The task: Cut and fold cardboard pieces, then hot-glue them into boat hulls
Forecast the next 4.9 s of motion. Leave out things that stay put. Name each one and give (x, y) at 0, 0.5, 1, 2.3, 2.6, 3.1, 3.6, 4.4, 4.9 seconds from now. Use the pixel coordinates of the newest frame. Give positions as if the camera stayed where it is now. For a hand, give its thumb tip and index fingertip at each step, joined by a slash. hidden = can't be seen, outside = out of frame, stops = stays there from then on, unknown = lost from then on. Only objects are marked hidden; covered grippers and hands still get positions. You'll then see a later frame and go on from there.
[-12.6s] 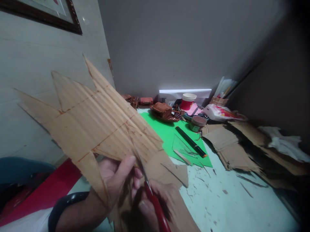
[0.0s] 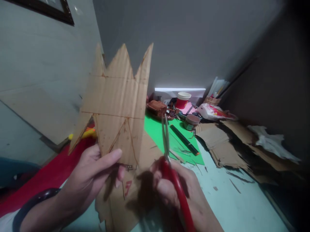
zigzag-cut cardboard piece: (116, 100) (96, 102) (104, 106) (103, 105) (106, 106) (106, 105) (103, 104) (97, 115) (97, 115)
red-handled scissors: (167, 161) (149, 175) (147, 176) (150, 175) (149, 175) (150, 176) (148, 172) stops
left hand: (127, 153)/(121, 165) (123, 151)/(119, 165) (125, 158)/(131, 151) (125, 155)/(131, 145) (127, 159)/(134, 149) (129, 157)/(134, 152) (128, 150)/(126, 149) (128, 151)/(126, 143) (126, 148)/(123, 131)
right hand: (152, 180)/(154, 180) (134, 205)/(147, 203) (136, 203)/(152, 206) (139, 219)/(155, 201) (136, 219)/(151, 198) (134, 208)/(145, 197) (134, 186)/(143, 191) (133, 207)/(149, 200) (131, 193)/(150, 197)

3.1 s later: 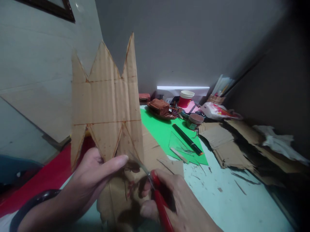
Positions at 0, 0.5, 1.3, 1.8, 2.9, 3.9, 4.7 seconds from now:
zigzag-cut cardboard piece: (106, 103) (103, 102) (97, 113) (97, 114) (106, 119) (109, 121) (112, 123)
red-handled scissors: (152, 177) (150, 173) (150, 176) (149, 175) (150, 175) (147, 173) (150, 175)
left hand: (130, 158)/(135, 152) (129, 150)/(126, 149) (129, 151)/(127, 142) (127, 148)/(123, 130) (133, 153)/(134, 137) (131, 154)/(130, 137) (133, 154)/(133, 138)
right hand: (136, 212)/(146, 199) (135, 188)/(144, 193) (134, 210)/(151, 202) (132, 195)/(151, 199) (126, 196)/(144, 202) (137, 195)/(148, 192) (139, 182)/(152, 197)

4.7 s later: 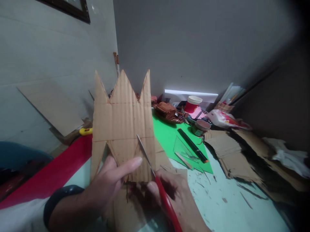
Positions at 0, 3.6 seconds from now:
zigzag-cut cardboard piece: (123, 122) (109, 112)
left hand: (142, 155)/(141, 139) (129, 136)/(121, 122)

